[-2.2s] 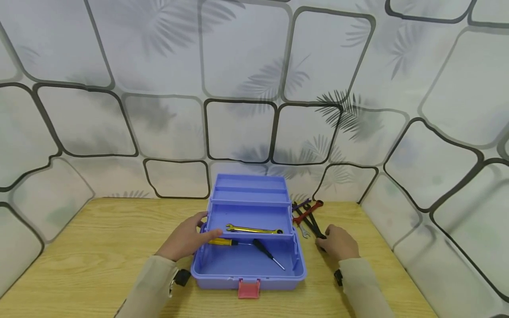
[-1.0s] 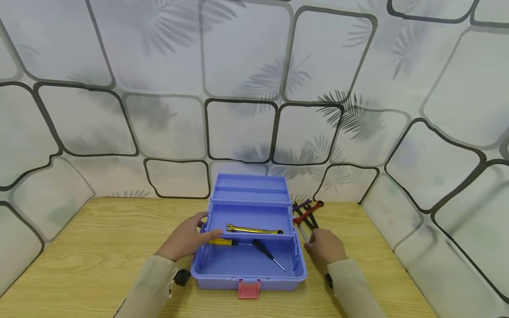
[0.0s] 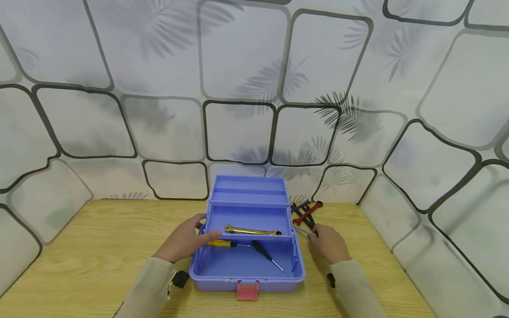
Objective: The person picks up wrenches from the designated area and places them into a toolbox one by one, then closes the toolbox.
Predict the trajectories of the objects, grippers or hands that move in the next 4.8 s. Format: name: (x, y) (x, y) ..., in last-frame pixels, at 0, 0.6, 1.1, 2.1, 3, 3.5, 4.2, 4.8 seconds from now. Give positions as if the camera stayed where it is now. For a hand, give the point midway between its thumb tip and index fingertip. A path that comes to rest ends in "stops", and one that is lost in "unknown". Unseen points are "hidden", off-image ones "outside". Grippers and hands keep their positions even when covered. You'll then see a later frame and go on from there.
silver wrench: (304, 231) (303, 236) (304, 236) (304, 231) (306, 228) (307, 224) (308, 218) (308, 215)
right hand: (311, 238) (312, 246) (312, 247) (311, 239) (312, 233) (315, 230) (317, 225) (316, 222)

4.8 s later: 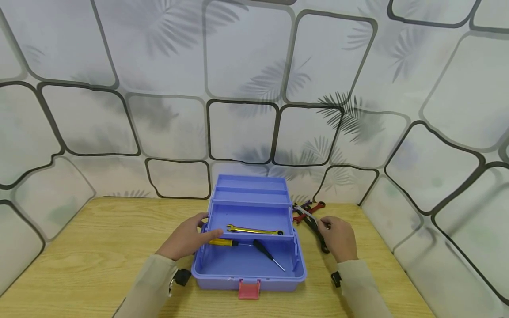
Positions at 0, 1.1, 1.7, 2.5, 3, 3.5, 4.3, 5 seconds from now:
silver wrench: (309, 215) (308, 207) (307, 205) (302, 204) (298, 206) (295, 208) (288, 213) (285, 216)
right hand: (318, 222) (316, 213) (315, 211) (311, 211) (308, 214) (305, 215) (299, 219) (295, 222)

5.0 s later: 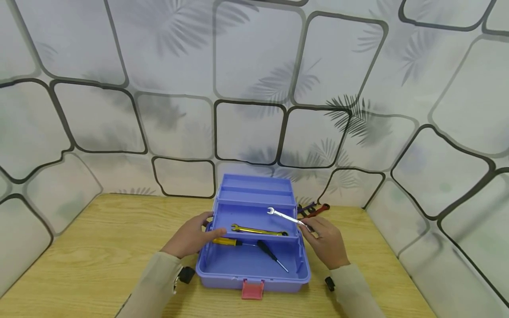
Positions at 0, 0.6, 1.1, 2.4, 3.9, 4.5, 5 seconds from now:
silver wrench: (289, 218) (287, 219) (278, 222) (260, 226) stops
right hand: (300, 225) (297, 225) (289, 226) (275, 221) (324, 239) (326, 241) (307, 233)

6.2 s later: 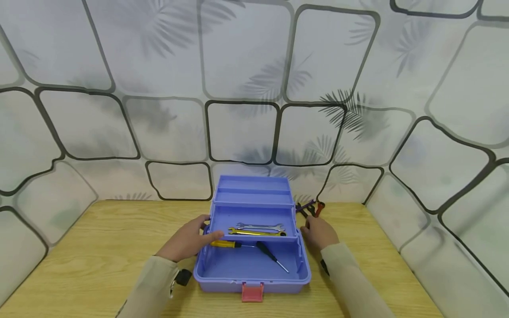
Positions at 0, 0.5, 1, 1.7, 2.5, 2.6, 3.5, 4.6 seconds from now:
red wrench: (318, 212) (321, 219) (325, 221) (327, 225) (328, 225) (328, 224) (328, 212) (315, 205)
right hand: (304, 230) (319, 236) (328, 234) (337, 240) (336, 242) (336, 241) (334, 225) (323, 217)

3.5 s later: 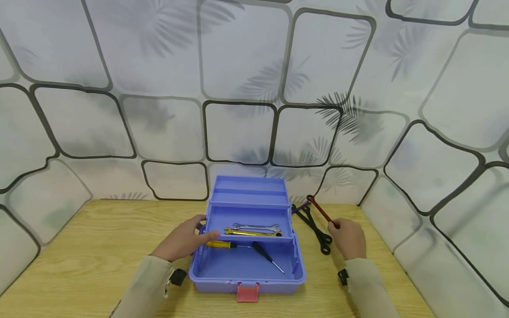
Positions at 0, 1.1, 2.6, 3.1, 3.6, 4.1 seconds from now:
red wrench: (324, 213) (311, 206) (307, 204) (301, 206) (293, 209) (287, 212)
right hand: (329, 225) (318, 217) (314, 214) (309, 216) (304, 220) (299, 222)

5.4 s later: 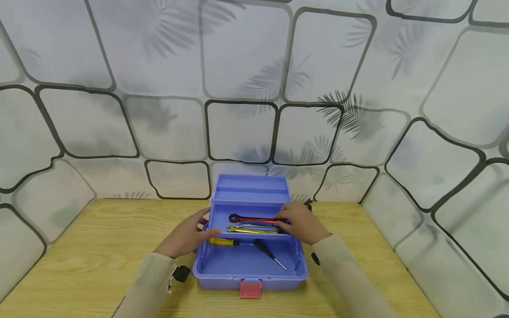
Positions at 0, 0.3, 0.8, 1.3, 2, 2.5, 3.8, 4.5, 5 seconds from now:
right hand: (274, 223) (274, 220) (313, 207) (326, 216) (324, 233) (326, 237) stops

